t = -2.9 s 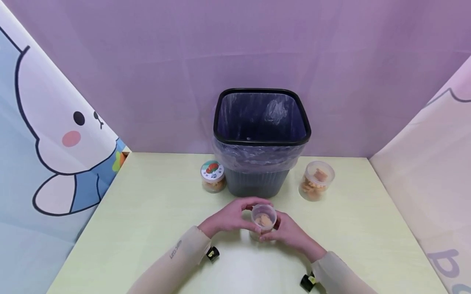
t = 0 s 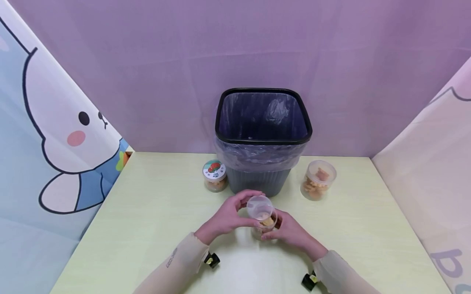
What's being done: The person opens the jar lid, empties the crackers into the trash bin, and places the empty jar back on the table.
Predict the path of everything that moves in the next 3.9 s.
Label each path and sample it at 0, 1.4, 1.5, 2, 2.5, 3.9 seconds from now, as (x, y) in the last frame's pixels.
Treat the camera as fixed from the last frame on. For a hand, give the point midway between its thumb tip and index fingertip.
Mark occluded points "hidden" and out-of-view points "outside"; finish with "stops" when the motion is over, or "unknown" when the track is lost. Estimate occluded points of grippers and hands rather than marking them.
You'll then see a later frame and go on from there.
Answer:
clear round jar lid: (260, 207) (199, 208) (197, 210) (198, 215) stops
left hand: (260, 209) (199, 207) (199, 208) (197, 216) (199, 212) (225, 130)

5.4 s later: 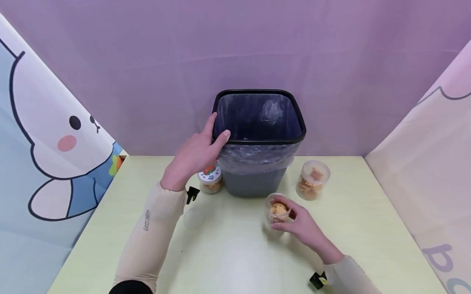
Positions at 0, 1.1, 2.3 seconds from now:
small clear plastic jar: (278, 212) (333, 156) (312, 103)
bunch of crackers: (278, 212) (334, 157) (319, 106)
right hand: (271, 211) (324, 155) (307, 109)

